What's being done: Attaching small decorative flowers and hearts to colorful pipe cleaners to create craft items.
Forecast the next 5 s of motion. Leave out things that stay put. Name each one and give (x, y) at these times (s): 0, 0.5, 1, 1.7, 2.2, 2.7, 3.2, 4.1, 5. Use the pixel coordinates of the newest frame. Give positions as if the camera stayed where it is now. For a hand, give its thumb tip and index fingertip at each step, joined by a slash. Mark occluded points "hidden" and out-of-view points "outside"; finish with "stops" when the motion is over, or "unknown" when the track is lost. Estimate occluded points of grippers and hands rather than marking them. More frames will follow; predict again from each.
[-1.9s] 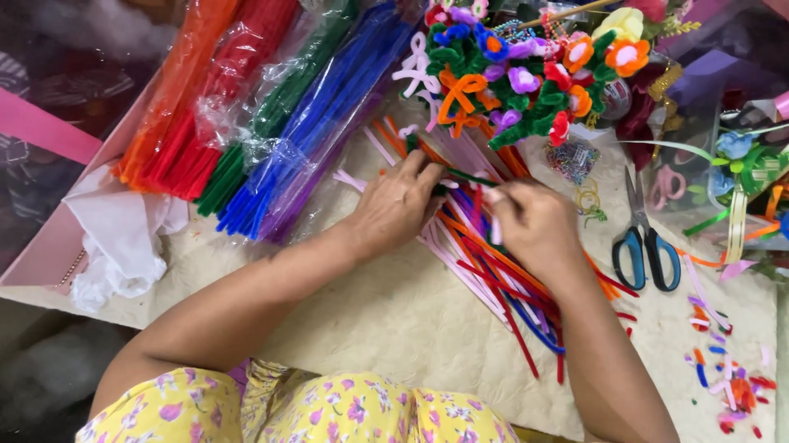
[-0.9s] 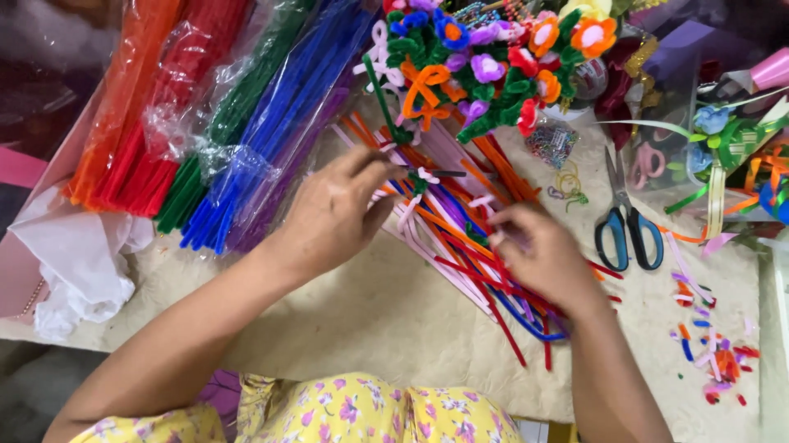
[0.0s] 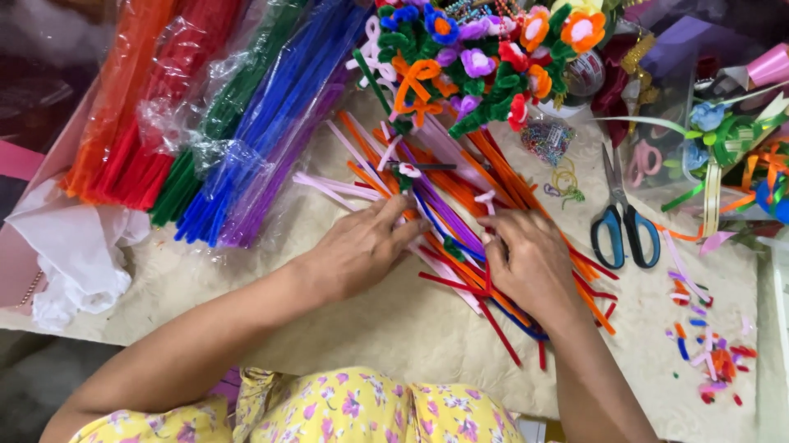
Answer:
pink and red pipe cleaner flower: (486, 201) (486, 201) (486, 201) (486, 201) (486, 201) (486, 201) (486, 201) (486, 201) (468, 200)
green pipe cleaner: hidden hidden hidden hidden hidden hidden hidden (566, 267) (536, 241)
green pipe cleaner: hidden hidden hidden hidden hidden hidden hidden (567, 268) (531, 236)
plastic pack of green pipe cleaners: (227, 113) (227, 113) (229, 108) (238, 101) (243, 89) (243, 90) (246, 90) (247, 94) (239, 108)
left hand: (409, 253)/(418, 230) (138, 196)/(136, 198) (178, 194)/(163, 188) (151, 197)/(140, 189) (152, 179)/(140, 177) (200, 195)/(148, 133) (188, 170)/(203, 153) (226, 183)/(204, 119) (480, 241)/(476, 228)
right hand: (489, 242)/(480, 221) (491, 246)/(477, 229) (491, 244)/(477, 229) (457, 227)/(440, 192) (190, 172)/(172, 170) (183, 174)/(187, 166) (175, 164)/(181, 178) (674, 288)/(659, 272) (597, 288)/(578, 271)

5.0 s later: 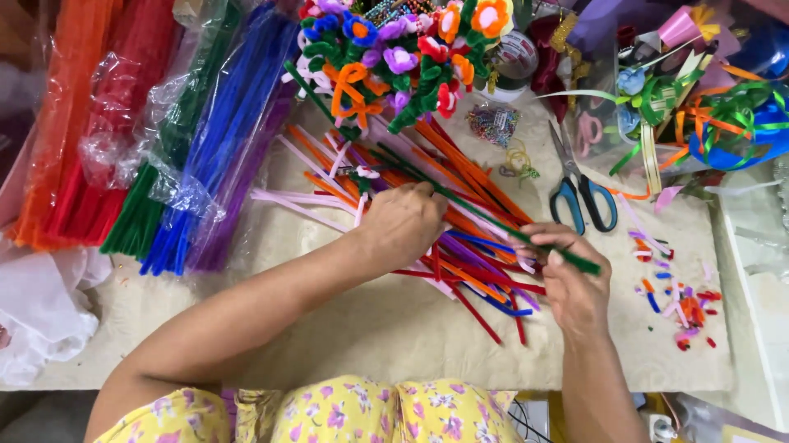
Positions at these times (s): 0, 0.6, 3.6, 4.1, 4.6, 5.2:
pink and red pipe cleaner flower: (416, 191) (413, 191) (414, 201) (413, 201) (412, 201) (391, 183)
green pipe cleaner: (493, 219) (437, 216) (474, 212) (484, 195) (487, 197) (505, 221)
green pipe cleaner: (487, 215) (388, 168) (388, 168) (483, 198) (486, 201) (490, 231)
left hand: (442, 228)/(437, 216) (397, 215)/(399, 195) (375, 296)/(395, 254) (425, 213)/(441, 202) (406, 209)/(398, 197) (385, 188)/(390, 194)
right hand: (552, 254)/(534, 242) (509, 224)/(501, 207) (480, 217)/(471, 214) (495, 206)/(489, 198) (486, 206)/(481, 200) (497, 222)/(483, 216)

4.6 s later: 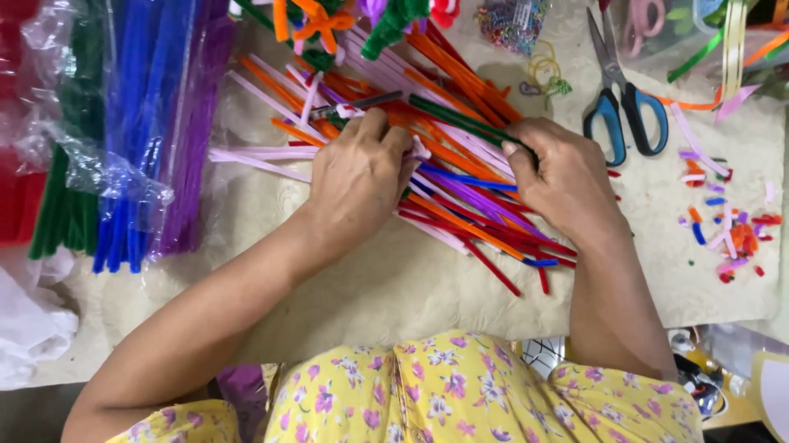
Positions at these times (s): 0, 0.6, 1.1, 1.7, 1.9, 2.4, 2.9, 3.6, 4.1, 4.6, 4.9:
pink and red pipe cleaner flower: (417, 150) (388, 138) (401, 164) (390, 149) (398, 159) (428, 199) (391, 157) (429, 219) (405, 162) (400, 167) (409, 162)
green pipe cleaner: (512, 139) (540, 180) (541, 174) (492, 197) (486, 214) (482, 158) (472, 191) (418, 178) (471, 210) (445, 175) (475, 209)
green pipe cleaner: (512, 148) (519, 201) (499, 204) stops
left hand: (411, 164)/(400, 150) (379, 152)/(387, 155) (392, 188)/(383, 178) (382, 165)/(382, 157) (385, 173)/(385, 159) (405, 198)/(413, 199) (369, 167)/(377, 162) (404, 220)/(411, 220) (380, 172)/(370, 170) (369, 177)/(374, 175) (379, 174)/(379, 171)
right hand: (511, 150)/(505, 141) (529, 182)/(510, 173) (503, 169)/(486, 155) (476, 198)/(460, 184) (467, 213)/(451, 200) (442, 166)/(427, 189) (447, 190)/(452, 201) (423, 141)/(410, 164) (406, 235)/(418, 240) (396, 164)/(401, 187) (407, 227)/(415, 235)

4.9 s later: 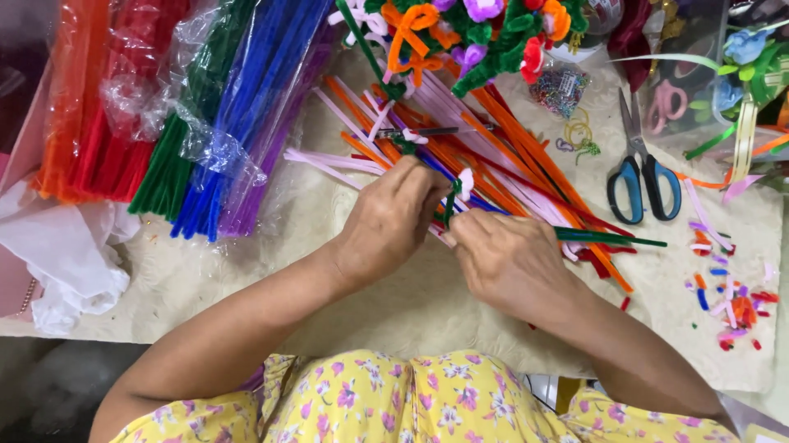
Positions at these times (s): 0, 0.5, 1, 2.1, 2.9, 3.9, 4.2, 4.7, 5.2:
pink and red pipe cleaner flower: (465, 185) (471, 189) (479, 234) (448, 159) (475, 172) (465, 164) (468, 172) (449, 177) (439, 169)
green pipe cleaner: (524, 231) (462, 188) (548, 204) (501, 227) (464, 181) (451, 178) (457, 192) (525, 195) (507, 208)
left hand: (442, 189)/(443, 187) (447, 193)/(450, 192) (455, 217)/(453, 217) (428, 176)/(428, 175) (445, 190)/(456, 182) (435, 181)/(440, 178) (435, 186)/(440, 181) (437, 185)/(446, 181) (433, 186)/(436, 180)
right hand: (457, 240)/(463, 249) (468, 191)/(462, 203) (480, 221)/(480, 223) (467, 221)/(468, 225) (475, 172)/(465, 191) (453, 193)/(440, 197) (457, 209)/(466, 230) (469, 201)/(481, 220) (472, 209)/(455, 175)

